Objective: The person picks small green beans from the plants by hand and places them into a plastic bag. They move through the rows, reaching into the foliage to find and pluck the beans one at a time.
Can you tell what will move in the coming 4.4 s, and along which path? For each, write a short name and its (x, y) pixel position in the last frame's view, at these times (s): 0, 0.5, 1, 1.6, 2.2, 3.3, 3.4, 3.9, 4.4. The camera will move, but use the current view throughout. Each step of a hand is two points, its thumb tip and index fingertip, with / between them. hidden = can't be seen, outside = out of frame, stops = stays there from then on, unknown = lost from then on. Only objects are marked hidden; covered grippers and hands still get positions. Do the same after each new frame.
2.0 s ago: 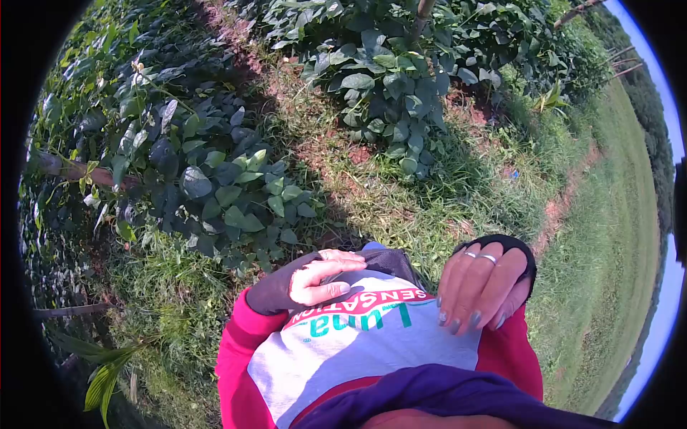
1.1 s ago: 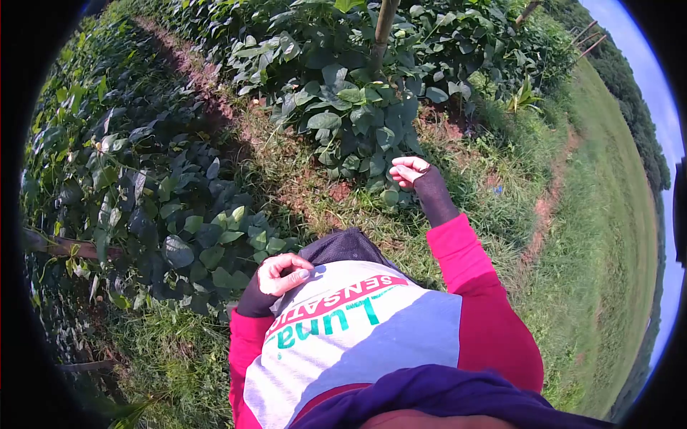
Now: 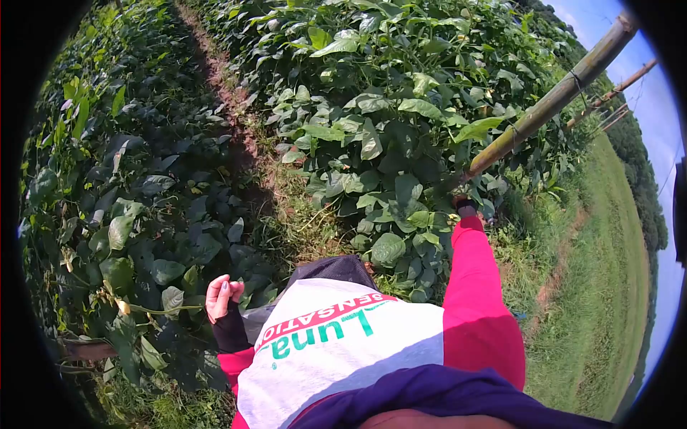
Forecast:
clear plastic bag: (255, 320) (255, 320) (255, 320) (255, 320) (251, 221) (288, 172) (287, 173) (275, 176) (284, 177)
left hand: (223, 284)/(224, 276) (218, 189)/(222, 182) (234, 149)/(237, 145) (254, 143)/(261, 139) (212, 165)/(203, 158) (237, 114)/(235, 124) (234, 115)/(232, 124) (232, 124)/(227, 128) (213, 126)/(210, 129)
right hand: (455, 202)/(455, 205) (454, 207)/(454, 208) (465, 209)/(467, 207) (373, 188)/(369, 187) (249, 144)/(251, 146) (308, 215)/(311, 221) (314, 227)/(318, 233) (258, 133)/(268, 130) (286, 128)/(287, 127)

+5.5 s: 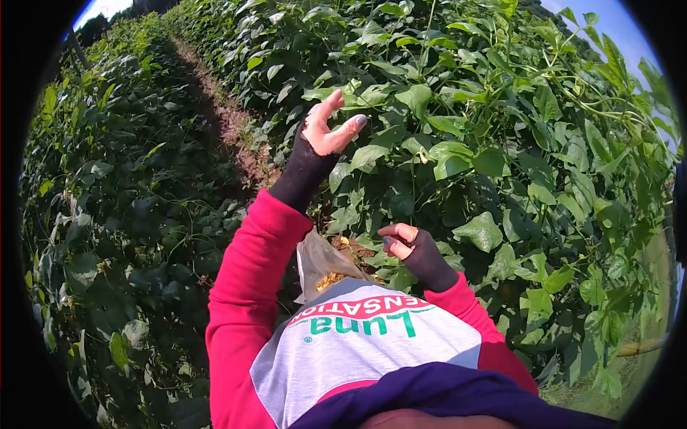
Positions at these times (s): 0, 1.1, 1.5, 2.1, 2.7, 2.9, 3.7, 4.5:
clear plastic bag: (324, 268) (324, 268) (324, 268) (324, 268) (324, 268) (324, 268) (324, 268) (275, 131)
small yellowish bean bud: hidden hidden hidden hidden (333, 29) (328, 31) (289, 66) hidden
left hand: (358, 122)/(338, 96) (329, 27)/(331, 24) (331, 27)/(333, 24) (325, 31)/(328, 28) (324, 30)/(326, 28) (327, 31)/(328, 30) (318, 31)/(325, 27) (252, 138)/(260, 129)
right hand: (388, 243)/(381, 235) (296, 81)/(294, 83) (295, 59)/(294, 57) (324, 35)/(327, 32) (325, 29)/(343, 22) (326, 29)/(335, 27) (290, 65)/(292, 66) (290, 157)/(291, 157)

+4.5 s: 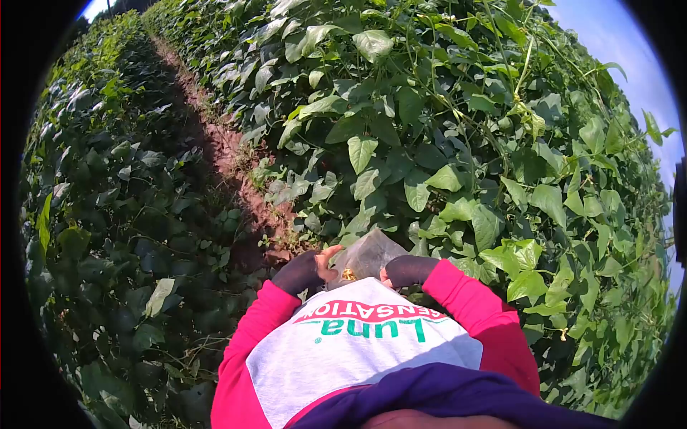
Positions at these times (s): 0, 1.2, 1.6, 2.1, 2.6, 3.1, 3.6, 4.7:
clear plastic bag: (367, 258) (311, 216) (311, 216) (231, 176) (155, 55) stops
left hand: (334, 275)/(339, 252) (319, 51)/(322, 47) (283, 68)/(286, 62) (251, 208)/(253, 207) (198, 138)/(203, 137) (202, 42)/(204, 37) (221, 16)/(223, 5) (214, 24)/(220, 12)
right hand: (387, 289)/(384, 284) (347, 239)/(343, 231) (308, 227)/(304, 221) (269, 207)/(266, 202) (238, 153)/(237, 153) (214, 96)/(212, 95) (217, 23)/(223, 20) (220, 18)/(223, 17)

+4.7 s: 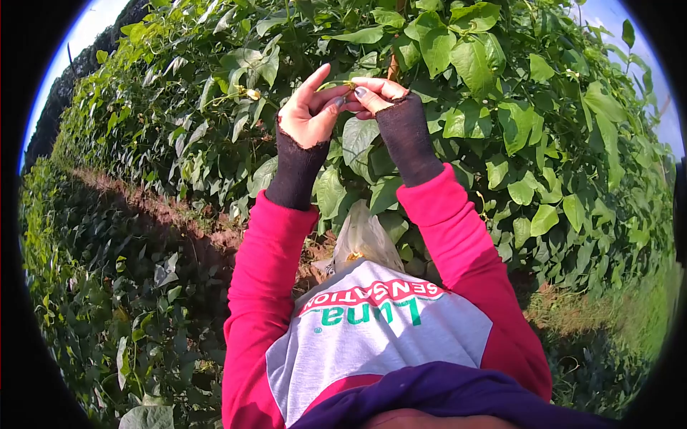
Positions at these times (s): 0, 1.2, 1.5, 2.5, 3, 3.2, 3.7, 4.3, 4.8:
small yellowish bean bud: hidden hidden hidden hidden hidden hidden outside (297, 35) hidden
left hand: (335, 104)/(325, 67) (312, 162)/(320, 143) (308, 180)/(309, 161) (305, 208)/(274, 167) (204, 155)/(202, 165) (198, 32)/(200, 14) outside outside (287, 5)/outside
right hand: (363, 88)/(354, 82) (312, 222)/(312, 207) (297, 227)/(305, 217) (300, 234)/(287, 216) (326, 225)/(308, 217) (305, 113)/(295, 95) outside (311, 45)/(301, 40) (321, 227)/(325, 226)

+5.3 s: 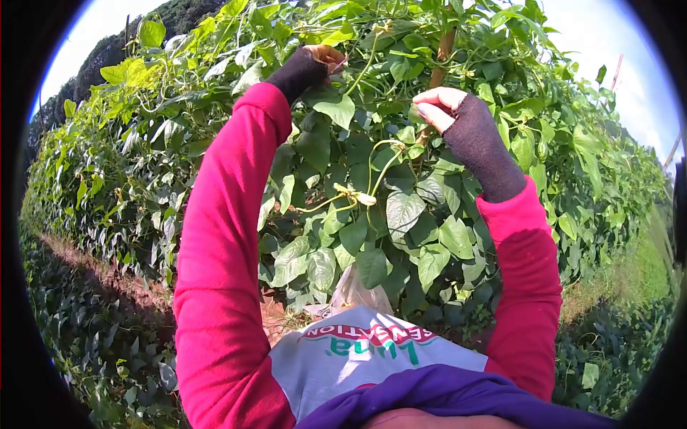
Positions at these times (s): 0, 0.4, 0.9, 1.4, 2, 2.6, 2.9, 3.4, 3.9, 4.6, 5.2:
left hand: (336, 69)/(345, 62) (339, 72)/(343, 53) (349, 63)/(349, 60) (346, 62)/(345, 61) (357, 65)/(354, 58) (359, 67)/(356, 63) (331, 76)/(332, 54) (227, 255)/(227, 244) (186, 303)/(186, 294) (148, 300)/(148, 292) (115, 211)/(115, 205)
right hand: (423, 110)/(417, 103) (359, 68)/(353, 58) (356, 64)/(352, 53) (359, 54)/(360, 48) (359, 59)/(361, 55) (359, 59)/(362, 56) (389, 66)/(388, 54) (394, 204)/(405, 179) (363, 203)/(364, 190) (230, 270)/(223, 260) (135, 182)/(138, 175)

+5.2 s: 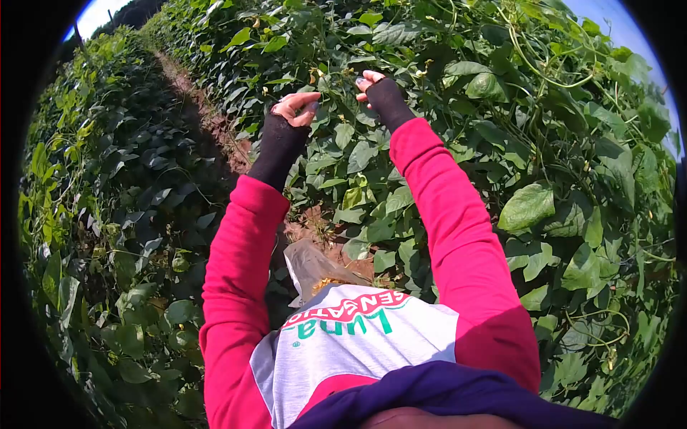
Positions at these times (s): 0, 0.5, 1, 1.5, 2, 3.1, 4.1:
left hand: (315, 108)/(318, 98) (340, 92)/(341, 88) (340, 89)/(344, 87) (324, 147)/(324, 147) (305, 131)/(306, 126) (308, 75)/(316, 64) (301, 74)/(308, 72)
right hand: (357, 83)/(360, 77) (349, 92)/(350, 83) (347, 85)/(346, 82) (353, 125)/(357, 125) (323, 116)/(323, 108) (311, 80)/(315, 81) (300, 72)/(305, 72)

